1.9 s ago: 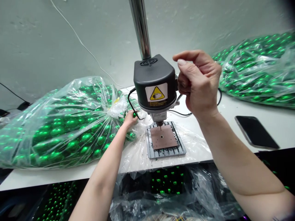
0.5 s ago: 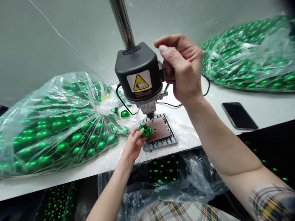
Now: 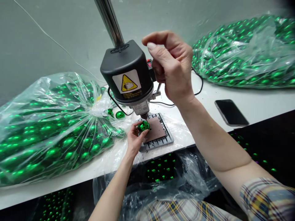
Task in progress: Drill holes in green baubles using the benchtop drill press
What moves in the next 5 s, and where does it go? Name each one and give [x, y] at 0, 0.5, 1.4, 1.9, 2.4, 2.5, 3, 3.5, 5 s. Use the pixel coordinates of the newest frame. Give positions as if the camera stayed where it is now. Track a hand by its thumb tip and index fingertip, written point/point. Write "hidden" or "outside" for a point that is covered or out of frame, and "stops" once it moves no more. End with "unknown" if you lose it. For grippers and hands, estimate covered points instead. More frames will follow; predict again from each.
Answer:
green bauble: [144, 126] [146, 125] [150, 127] [150, 127] [150, 127] [150, 127] [146, 133] hidden hidden
green bauble: [120, 115] [120, 115] [120, 115] [120, 115] [120, 115] [120, 115] [120, 115] [118, 117] [147, 126]
drill press lever with red knob: [160, 85] [160, 85] [159, 93] [159, 100] [163, 102] [162, 103] [159, 87] stops
left hand: [148, 130]/[142, 123] [149, 128]/[142, 123] [155, 130]/[147, 123] [156, 131]/[147, 123] [155, 131]/[147, 124] [155, 131]/[147, 123] [152, 135]/[144, 131] [120, 119]/[121, 117] [152, 130]/[146, 120]
right hand: [146, 42]/[146, 46] [144, 43]/[145, 45] [155, 61]/[150, 63] [166, 94]/[162, 92] [167, 115]/[157, 113] [167, 117]/[161, 113] [143, 38]/[143, 43] [143, 44]/[144, 49] [146, 43]/[145, 48]

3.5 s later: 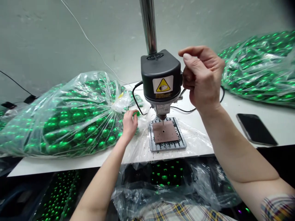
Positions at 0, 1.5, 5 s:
green bauble: [136, 114] [162, 127] hidden
left hand: [138, 116]/[139, 114] [166, 131]/[161, 121] unknown

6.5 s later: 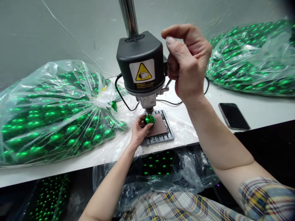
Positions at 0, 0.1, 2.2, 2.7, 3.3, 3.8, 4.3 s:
green bauble: [149, 120] [150, 120] [157, 145] hidden hidden hidden hidden
green bauble: hidden hidden hidden hidden hidden [119, 109] [141, 124]
drill press lever with red knob: [170, 82] [170, 82] [168, 82] [163, 82] [165, 80] [165, 81] [168, 81]
left hand: [153, 124]/[147, 115] [155, 124]/[148, 116] [160, 148]/[158, 139] [119, 115]/[123, 111] [119, 110]/[119, 104] [117, 107]/[115, 105] [142, 124]/[136, 119]
right hand: [167, 36]/[165, 40] [168, 36]/[165, 40] [165, 37]/[165, 32] [156, 39]/[164, 40] [160, 41]/[163, 40] [159, 38]/[163, 40] [166, 26]/[162, 42]

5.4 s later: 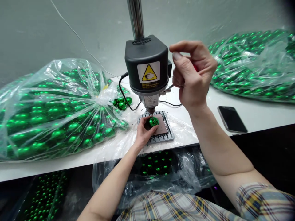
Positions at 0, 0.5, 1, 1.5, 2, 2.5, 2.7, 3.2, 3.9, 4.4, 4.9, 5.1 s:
green bauble: [153, 122] [154, 122] [154, 122] [162, 158] hidden hidden hidden hidden hidden hidden hidden hidden
green bauble: [122, 105] [122, 105] [122, 105] [122, 105] [127, 103] [125, 112] [139, 120] [151, 120] [153, 122] stops
drill press lever with red knob: [172, 86] [173, 92] [172, 87] [171, 82] [169, 82] [171, 82] [171, 82] [172, 82] [172, 85] [172, 93] [172, 98] [172, 89]
left hand: [158, 126]/[151, 117] [158, 126]/[151, 118] [158, 126]/[151, 119] [165, 168]/[166, 159] [125, 102]/[123, 102] [126, 111]/[123, 106] [141, 122]/[137, 115] [154, 125]/[149, 116] [157, 126]/[150, 119] stops
right hand: [174, 49]/[169, 53] [180, 86]/[176, 83] unknown

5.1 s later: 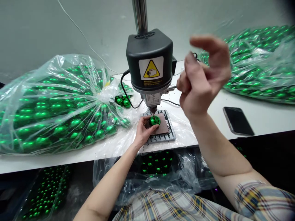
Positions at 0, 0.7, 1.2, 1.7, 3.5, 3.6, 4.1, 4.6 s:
green bauble: [154, 121] [145, 131] [154, 169] hidden hidden hidden hidden hidden
green bauble: [127, 103] [127, 103] [127, 103] [125, 99] [201, 140] [185, 141] [145, 124] [150, 119]
drill press lever with red knob: [176, 87] [176, 79] [174, 78] [175, 78] hidden [178, 75] [177, 78] [178, 77]
left hand: [159, 125]/[152, 118] [151, 138]/[144, 128] [131, 119]/[133, 118] [130, 104]/[126, 96] [205, 142]/[200, 131] [181, 140]/[179, 131] [142, 121]/[144, 120] [152, 123]/[148, 113]
right hand: [185, 61]/[188, 54] [178, 38]/[176, 32] [176, 40]/[173, 35] [174, 36]/[173, 36] unknown

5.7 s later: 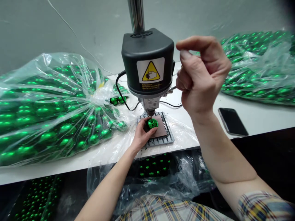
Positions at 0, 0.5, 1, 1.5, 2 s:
green bauble: [153, 124] [153, 125] [152, 124] [148, 130] [127, 124]
drill press lever with red knob: [176, 88] [174, 94] [175, 97] [175, 82] [172, 82]
left hand: [157, 127]/[152, 118] [157, 128]/[152, 118] [157, 128]/[151, 118] [155, 134]/[150, 125] [134, 130]/[124, 119]
right hand: [180, 52]/[182, 51] [187, 86]/[183, 83] [182, 108]/[174, 103] [177, 36]/[177, 30] [170, 41]/[174, 35]

